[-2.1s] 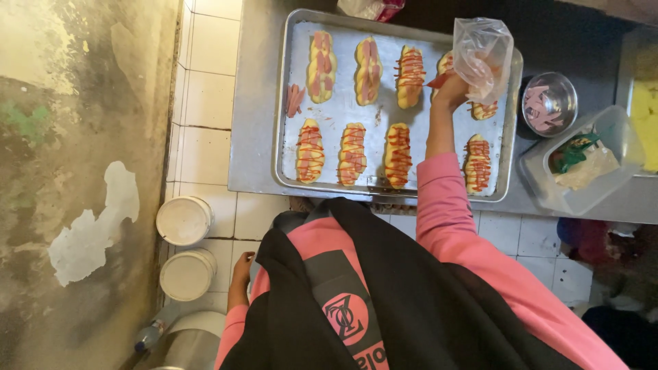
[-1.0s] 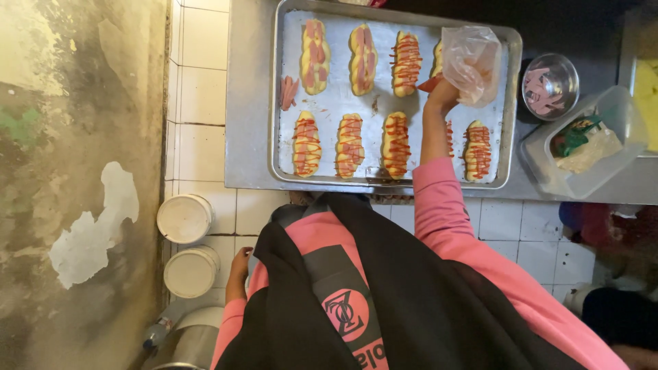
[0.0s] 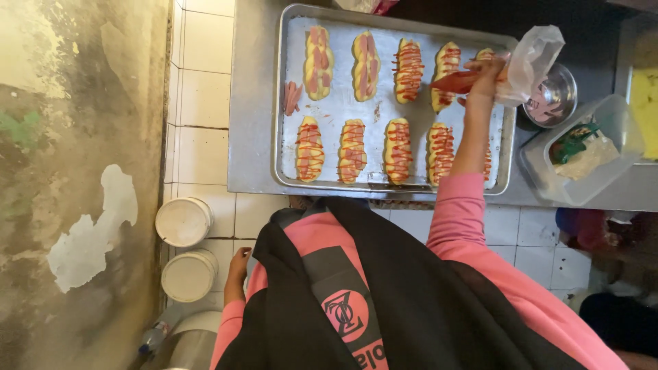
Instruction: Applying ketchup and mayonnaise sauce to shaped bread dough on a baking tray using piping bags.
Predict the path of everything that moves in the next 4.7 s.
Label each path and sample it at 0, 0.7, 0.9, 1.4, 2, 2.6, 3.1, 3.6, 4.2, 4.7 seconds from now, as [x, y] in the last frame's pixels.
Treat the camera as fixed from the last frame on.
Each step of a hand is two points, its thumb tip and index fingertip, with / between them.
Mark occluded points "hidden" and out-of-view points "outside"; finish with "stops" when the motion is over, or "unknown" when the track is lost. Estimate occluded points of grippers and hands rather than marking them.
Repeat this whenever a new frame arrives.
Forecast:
clear piping bag of red ketchup: [504, 74] [450, 47] [427, 25] [414, 14] [423, 20] [417, 19] [414, 22] [413, 25] stops
right hand: [504, 54]/[470, 63] [442, 23]/[418, 40] [416, 4]/[396, 21] [405, 12]/[390, 20] [416, 25]/[404, 29] [412, 23]/[401, 30] [410, 27]/[396, 36] [411, 29]/[397, 40] [402, 37]/[393, 46] [405, 35]/[398, 47]

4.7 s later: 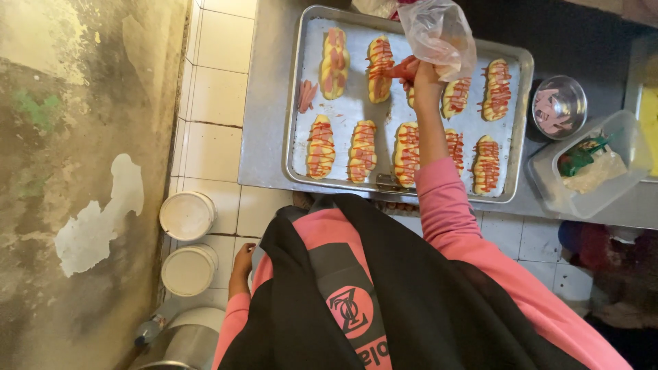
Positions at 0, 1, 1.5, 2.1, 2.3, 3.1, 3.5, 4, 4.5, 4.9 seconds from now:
clear piping bag of red ketchup: [431, 47] [425, 50] [418, 57] [440, 55] [437, 34] outside outside outside outside [360, 4]
left hand: [258, 243]/[256, 241] [257, 243]/[254, 240] [257, 241]/[254, 239] [213, 174]/[212, 169] [229, 155]/[232, 153] [227, 156]/[236, 163] stops
right hand: [424, 52]/[415, 64] [421, 56]/[409, 72] [417, 67]/[407, 79] [430, 55]/[413, 69] [425, 21]/[406, 40] outside/[360, 16] [368, 4]/[366, 15] [367, 4]/[363, 16] [367, 12]/[364, 27] [362, 15]/[360, 37]

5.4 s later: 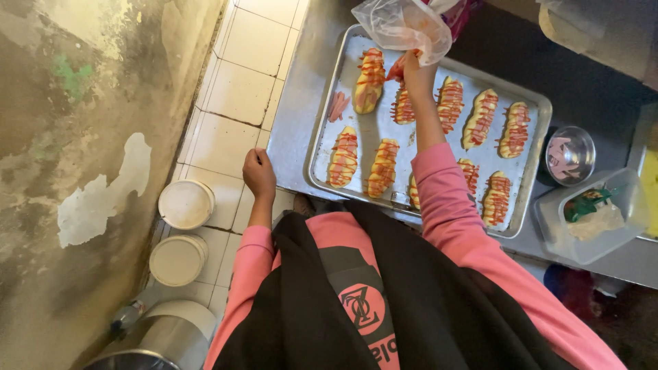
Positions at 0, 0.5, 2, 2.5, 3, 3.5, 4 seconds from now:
clear piping bag of red ketchup: [407, 35] [403, 40] [387, 61] [374, 57] [362, 58] [371, 62] [357, 61]
right hand: [410, 49]/[405, 65] [407, 51]/[401, 63] [392, 78]/[388, 89] [373, 64]/[367, 84] [365, 60]/[359, 66] [376, 67]/[373, 61] [362, 63]/[356, 60]

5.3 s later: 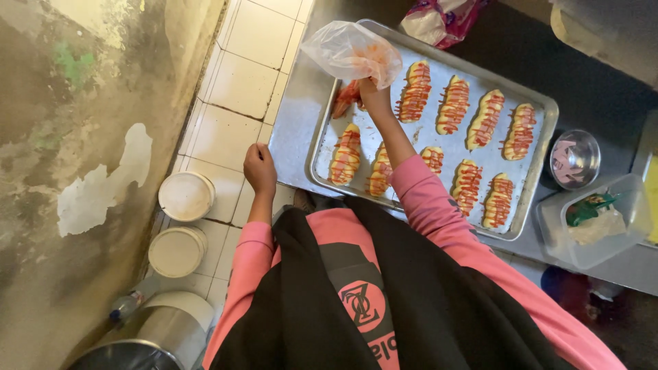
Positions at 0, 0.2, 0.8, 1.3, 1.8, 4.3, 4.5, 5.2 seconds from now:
clear piping bag of red ketchup: [358, 60] [363, 63] [356, 68] [357, 72] [354, 77] [622, 213] stops
clear piping bag of pale mayonnaise: [598, 226] [598, 226] [598, 226] [598, 226] [598, 226] [600, 238] outside outside
left hand: [260, 143]/[266, 149] [260, 143]/[266, 149] [259, 144]/[265, 149] [259, 144]/[264, 153] [259, 144]/[264, 152] [275, 131]/[272, 115] [415, 119]/[422, 114] [630, 302]/[640, 300]
right hand: [361, 68]/[355, 65] [370, 67]/[365, 62] [362, 75]/[354, 78] [363, 80]/[357, 80] [364, 83]/[356, 82] [545, 229]/[537, 233] [605, 245]/[591, 239] [587, 231]/[578, 210]

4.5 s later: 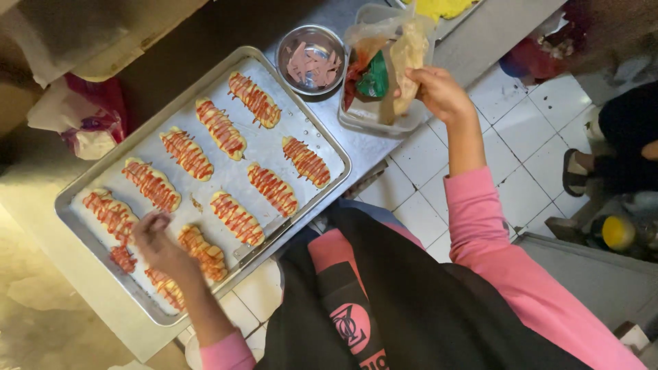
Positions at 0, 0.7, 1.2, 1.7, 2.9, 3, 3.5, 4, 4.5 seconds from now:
clear piping bag of pale mayonnaise: [409, 62] [449, 161] [425, 169] [398, 156] [367, 91] [365, 94] [359, 92] [355, 104] [372, 105]
left hand: [156, 223]/[154, 216] [416, 143]/[419, 133] [411, 149]/[410, 142] [392, 142]/[389, 132] [160, 343]/[146, 346] [151, 330]/[144, 333] [147, 319]/[129, 326] [147, 318]/[129, 324] [139, 337]/[139, 337]
right hand: [410, 71]/[400, 76] [374, 92]/[350, 87] [337, 109]/[318, 96] [338, 85]/[330, 119] [317, 74]/[322, 102] [313, 77]/[320, 105] [308, 81]/[322, 106] [304, 92]/[314, 117] [321, 89]/[329, 116]

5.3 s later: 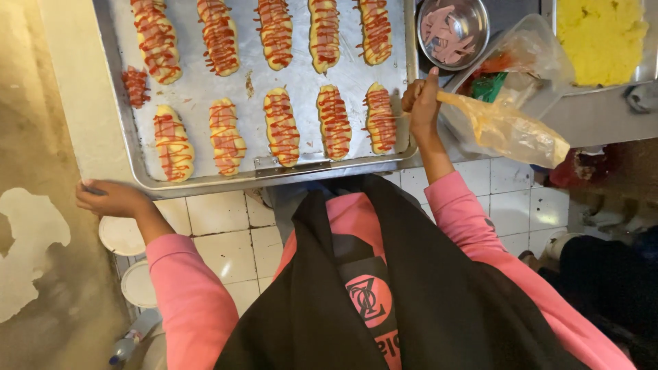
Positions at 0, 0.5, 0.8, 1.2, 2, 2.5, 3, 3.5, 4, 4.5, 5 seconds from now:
clear piping bag of pale mayonnaise: [487, 119] [470, 129] [476, 129] [488, 130] [491, 138] [480, 142] [477, 139] [491, 120] [407, 41] [444, 55] [414, 60]
right hand: [438, 68]/[423, 98] [405, 77]/[395, 110] [416, 77]/[405, 109] [438, 78]/[423, 108] [429, 87]/[417, 118] [417, 95]/[407, 126] [410, 92]/[406, 122] [417, 76]/[403, 112] [333, 39]/[338, 71] [368, 40]/[370, 70] [331, 52]/[334, 82]

